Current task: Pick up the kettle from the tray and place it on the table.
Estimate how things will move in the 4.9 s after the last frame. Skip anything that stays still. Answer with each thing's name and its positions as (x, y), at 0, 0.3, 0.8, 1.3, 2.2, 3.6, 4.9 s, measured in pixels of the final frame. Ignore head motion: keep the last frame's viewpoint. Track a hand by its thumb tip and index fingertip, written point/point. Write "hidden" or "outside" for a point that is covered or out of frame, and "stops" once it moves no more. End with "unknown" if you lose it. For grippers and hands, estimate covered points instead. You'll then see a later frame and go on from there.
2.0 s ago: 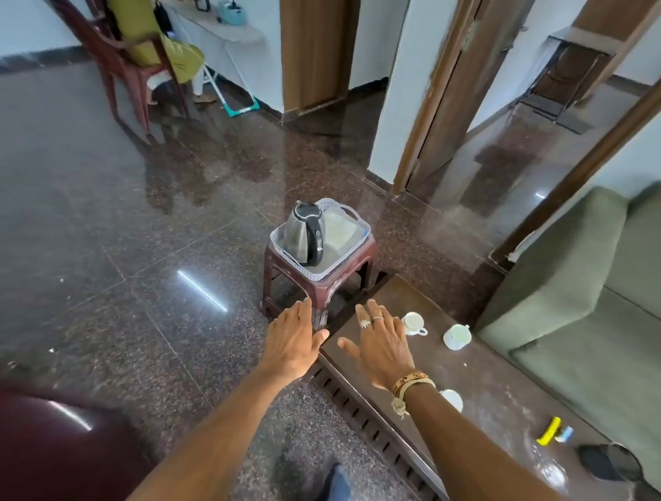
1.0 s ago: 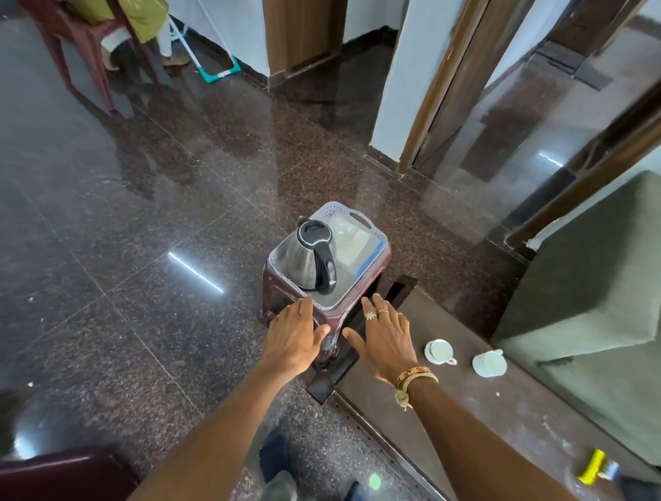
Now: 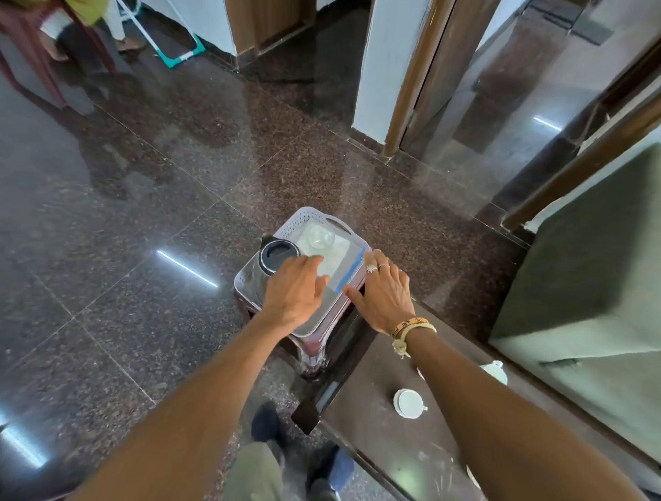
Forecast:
clear drinking glass: (318, 238) (318, 238) (318, 238) (320, 240) (417, 290) outside (580, 447)
left hand: (328, 276)/(319, 256) (313, 220)/(310, 202) (295, 237)/(305, 213) (306, 250)/(315, 230) (399, 312)/(419, 279) outside (573, 458)/(572, 429)
right hand: (346, 284)/(369, 251) (341, 253)/(365, 222) (322, 256)/(339, 222) (314, 255)/(332, 230) (399, 317)/(431, 281) outside (569, 459)/(595, 439)

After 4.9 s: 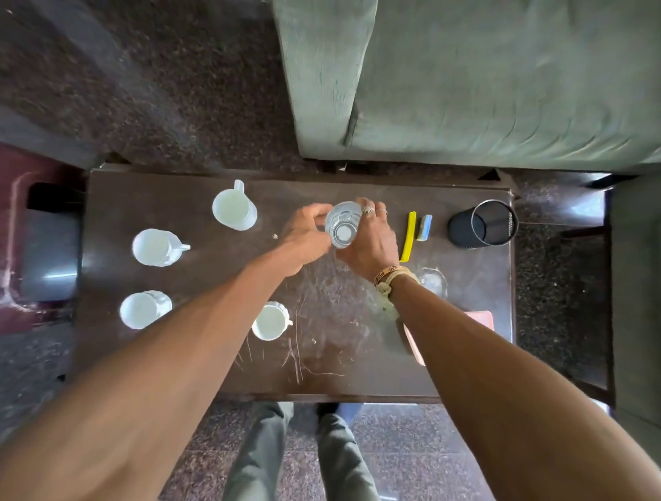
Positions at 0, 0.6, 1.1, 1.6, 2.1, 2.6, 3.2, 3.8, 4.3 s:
left hand: (330, 245)/(331, 209) (320, 251)/(321, 206) (273, 259)/(265, 244) unknown
right hand: (332, 249)/(360, 202) (331, 255)/(360, 198) (319, 288)/(377, 170) unknown

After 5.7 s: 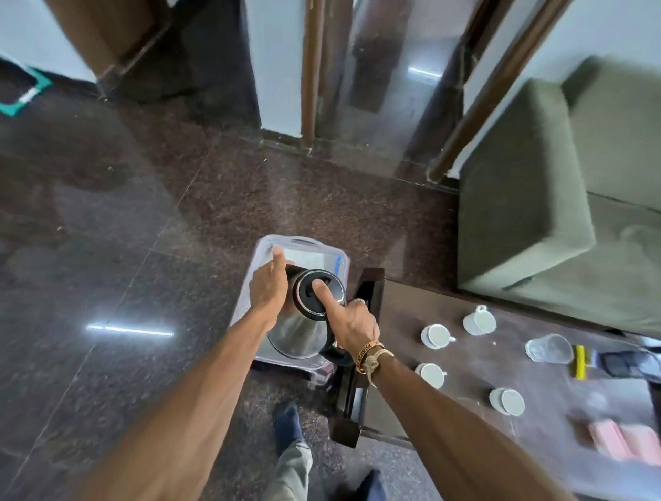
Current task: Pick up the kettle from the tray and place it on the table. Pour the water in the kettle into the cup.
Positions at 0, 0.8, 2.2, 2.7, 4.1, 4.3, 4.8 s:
steel kettle with black lid and handle: (308, 314) outside outside (638, 417) (610, 400) (611, 403) (615, 407)
left hand: (276, 247)/(296, 267) outside outside (608, 369)/(619, 379) (579, 363)/(590, 372) (579, 365)/(589, 377) (582, 368)/(597, 381)
right hand: (315, 279)/(338, 308) outside outside outside outside/(658, 389) outside/(655, 385) outside/(659, 389)

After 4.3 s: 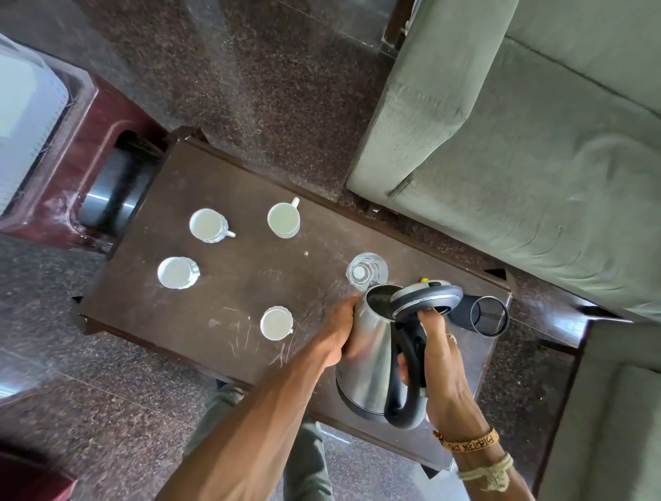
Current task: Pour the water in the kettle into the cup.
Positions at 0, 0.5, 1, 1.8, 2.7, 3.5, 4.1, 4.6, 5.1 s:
steel kettle with black lid and handle: (380, 352) (378, 358) (378, 360) (381, 360) (379, 364) (379, 365) (379, 361) (383, 359) (392, 366)
right hand: (419, 309)/(405, 342) (419, 308)/(402, 348) (422, 319)/(404, 319) (425, 300)/(403, 340) (428, 298)/(399, 340) (427, 303)/(399, 344) (435, 312)/(401, 359) (445, 327)/(408, 366) (439, 355)/(422, 380)

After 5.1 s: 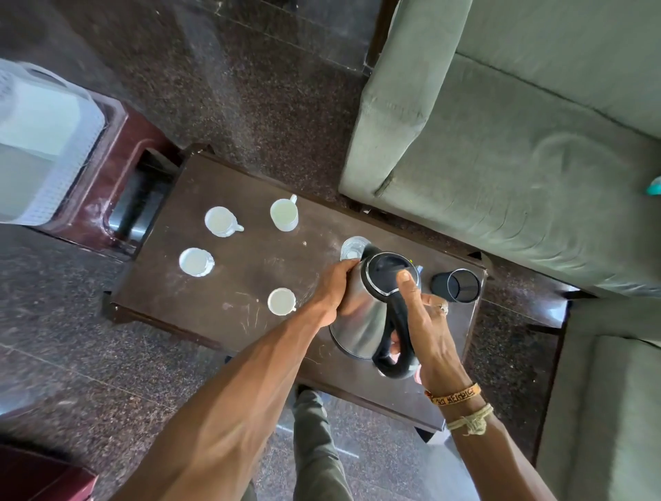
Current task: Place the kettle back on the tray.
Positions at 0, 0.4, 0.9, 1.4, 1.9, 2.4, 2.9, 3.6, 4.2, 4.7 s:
steel kettle with black lid and handle: (374, 308) (354, 300) (165, 307) outside outside outside outside outside outside outside
left hand: (357, 261)/(370, 274) (329, 256)/(349, 268) (35, 287)/(77, 295) outside outside outside outside outside outside outside
right hand: (400, 278)/(397, 314) (379, 293)/(399, 306) outside/(129, 332) outside outside outside outside outside outside outside

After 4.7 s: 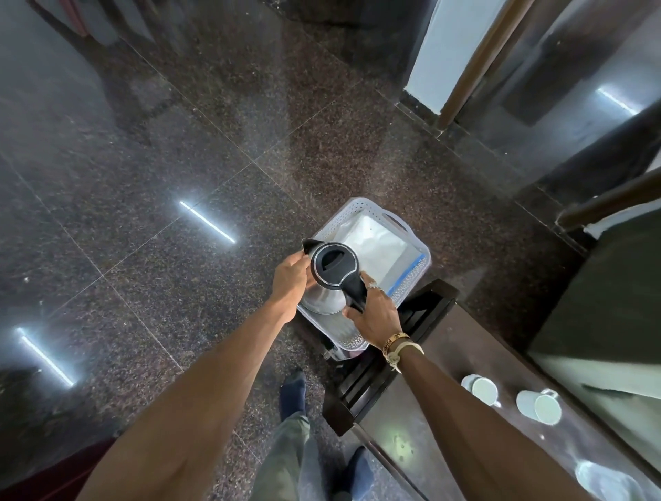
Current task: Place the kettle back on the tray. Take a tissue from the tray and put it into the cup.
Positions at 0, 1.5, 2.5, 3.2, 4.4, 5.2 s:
steel kettle with black lid and handle: (330, 277) (323, 265) stops
left hand: (307, 258)/(311, 251) (582, 447)/(553, 403) outside outside outside outside
right hand: (344, 308)/(363, 271) outside outside outside outside outside

